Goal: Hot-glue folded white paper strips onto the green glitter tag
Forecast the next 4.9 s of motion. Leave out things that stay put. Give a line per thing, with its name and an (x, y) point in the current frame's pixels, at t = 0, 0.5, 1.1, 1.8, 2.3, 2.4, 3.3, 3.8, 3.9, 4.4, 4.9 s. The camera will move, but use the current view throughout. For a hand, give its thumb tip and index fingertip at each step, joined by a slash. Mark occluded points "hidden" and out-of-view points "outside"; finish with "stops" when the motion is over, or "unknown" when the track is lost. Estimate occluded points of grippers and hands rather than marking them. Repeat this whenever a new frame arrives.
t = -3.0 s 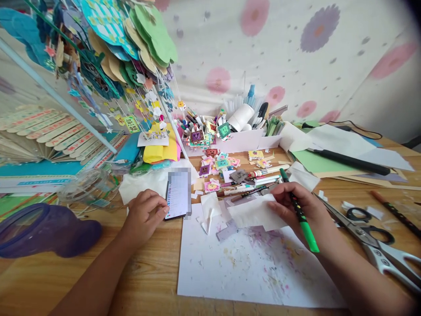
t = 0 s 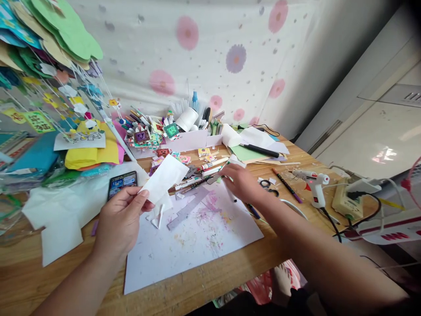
notched white paper strip: (164, 178) (157, 177) (133, 166) (176, 194) (177, 195) (177, 195) (177, 195) (177, 195) (177, 195) (177, 195) (180, 180)
small white paper rectangle: (164, 204) (164, 204) (160, 203) (214, 183) (224, 195) (229, 197) (234, 205) (231, 201) (231, 201) (236, 208) (245, 206)
grey-lilac L-shaped paper scrap: (187, 209) (198, 199) (203, 197) (208, 194) stops
left hand: (150, 191)/(146, 192) (142, 190)/(138, 191) (119, 183)/(113, 185) (161, 198)/(159, 197) (229, 198)/(223, 198) (231, 200)/(226, 200) (232, 207)/(224, 211) (227, 200)/(222, 206) (227, 200)/(220, 208) (231, 206)/(222, 216) (200, 191)/(198, 188)
right hand: (226, 179)/(217, 175) (217, 199)/(219, 196) (166, 206)/(163, 195) (217, 180)/(223, 186) (233, 192)/(232, 200) (237, 186)/(237, 193) (237, 200)/(244, 205) (238, 193)/(243, 198) (238, 193)/(242, 198) (244, 197)/(247, 200) (251, 201)/(256, 203)

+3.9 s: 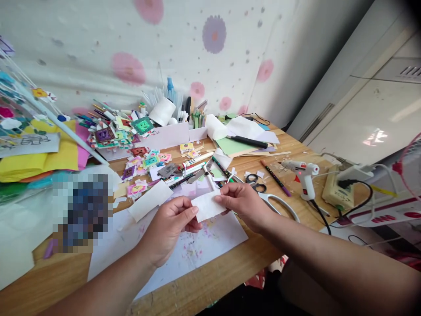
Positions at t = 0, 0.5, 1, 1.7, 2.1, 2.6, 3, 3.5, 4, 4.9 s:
notched white paper strip: (150, 200) (150, 200) (152, 185) (167, 197) (194, 216) (196, 220) (198, 223) (197, 228) (199, 222) (207, 230)
small white paper rectangle: (209, 205) (214, 213) (225, 210) (202, 200) (200, 196) (202, 201) (202, 201) (201, 204) (217, 182) (204, 207)
left hand: (202, 207)/(196, 216) (206, 213)/(198, 225) (171, 198)/(171, 193) (165, 197)/(166, 193) (195, 209)/(194, 201) (195, 214)/(195, 204) (192, 213)/(196, 206) (195, 210)/(189, 218) (198, 215)/(191, 222) (188, 213)/(190, 226)
right hand: (213, 198)/(221, 202) (219, 202)/(226, 203) (229, 205)/(237, 206) (209, 198)/(219, 199) (212, 200)/(219, 201) (214, 200)/(222, 201) (214, 200)/(221, 201) (212, 202)/(220, 204) (228, 183)/(237, 185) (205, 206)/(215, 207)

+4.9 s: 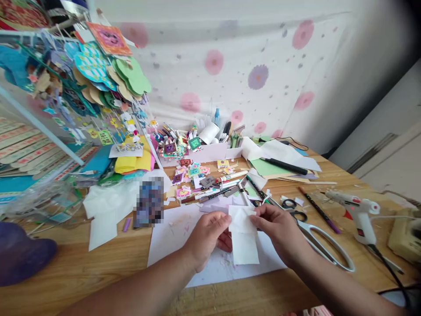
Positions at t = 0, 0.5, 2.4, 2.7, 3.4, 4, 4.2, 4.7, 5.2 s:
notched white paper strip: (245, 241) (217, 219) (205, 173) stops
small white paper rectangle: (242, 219) (219, 201) (207, 166) stops
large white tissue sheet: (282, 152) (282, 152) (294, 127) (271, 132) (196, 210) (217, 231) (224, 225) (225, 250) outside
left hand: (235, 218)/(233, 231) (221, 206)/(216, 210) unknown
right hand: (247, 216)/(255, 220) (279, 219)/(280, 221) (291, 134)/(295, 132) (277, 131)/(279, 130) (215, 211)/(219, 221) (270, 192)/(270, 200) (286, 198)/(286, 205) (284, 222)/(278, 234) (227, 310)/(226, 243)

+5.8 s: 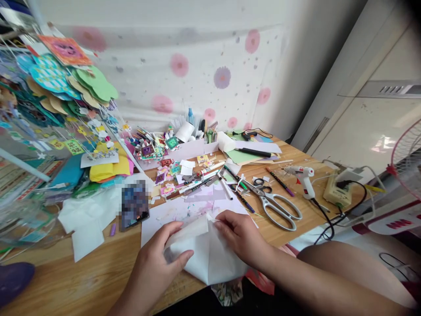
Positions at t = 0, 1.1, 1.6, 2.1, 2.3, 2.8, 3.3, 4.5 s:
large white tissue sheet: (207, 250) (180, 229) (186, 247) (193, 238) (198, 234) (204, 230) (199, 224) (192, 228)
large silver scissors: (266, 199) (266, 199) (266, 199) (266, 199) (266, 199) (266, 199) (266, 196) (260, 229)
left hand: (185, 247)/(182, 228) (149, 238)/(150, 232) (148, 258)/(144, 249) unknown
right hand: (217, 223)/(216, 228) (226, 214)/(228, 215) (235, 205)/(233, 205) (228, 211)/(225, 201) (228, 207)/(222, 194) (229, 206)/(236, 206) (273, 203)/(270, 196) (276, 256)/(252, 235)

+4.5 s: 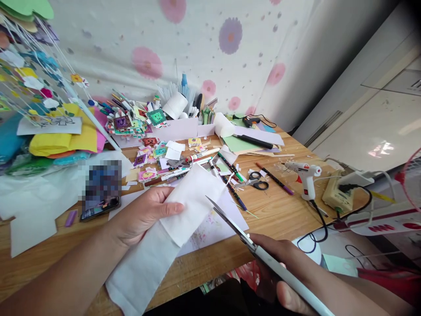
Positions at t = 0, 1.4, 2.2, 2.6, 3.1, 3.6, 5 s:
large white tissue sheet: (166, 233) (170, 240) (169, 248) (170, 252) (150, 238) (182, 157) (202, 152)
large silver scissors: (257, 250) (241, 250) (238, 253) (234, 251) (259, 212) (273, 197) (273, 194)
white tissue square: hidden hidden hidden hidden (211, 208) (211, 208) (231, 220)
left hand: (187, 208)/(192, 200) (188, 216)/(197, 207) (188, 223)/(196, 216) (188, 229)/(191, 225) (179, 201)/(181, 197) (190, 122)/(187, 120) (236, 221)/(223, 216)
right hand: (278, 300)/(241, 245) (243, 290)/(225, 236) (237, 301)/(220, 239) (225, 293)/(212, 245) (253, 223)/(245, 216) (272, 205)/(268, 197) (232, 216)/(233, 205)

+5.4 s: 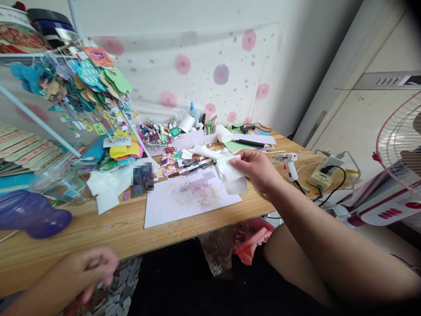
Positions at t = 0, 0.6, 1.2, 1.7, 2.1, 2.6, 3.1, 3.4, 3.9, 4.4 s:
white tissue square: (232, 174) (217, 177) (208, 173) (207, 175) (210, 177) (211, 176) (212, 181) (212, 183) (206, 203) (210, 198)
right hand: (229, 161)/(237, 165) (211, 168)/(219, 169) (207, 160)/(209, 161) (205, 168)/(211, 166) (209, 164)/(216, 169) (211, 164)/(218, 170) (208, 170)/(212, 172) (208, 172)/(214, 175) (198, 191)/(204, 197) (205, 186)/(212, 194)

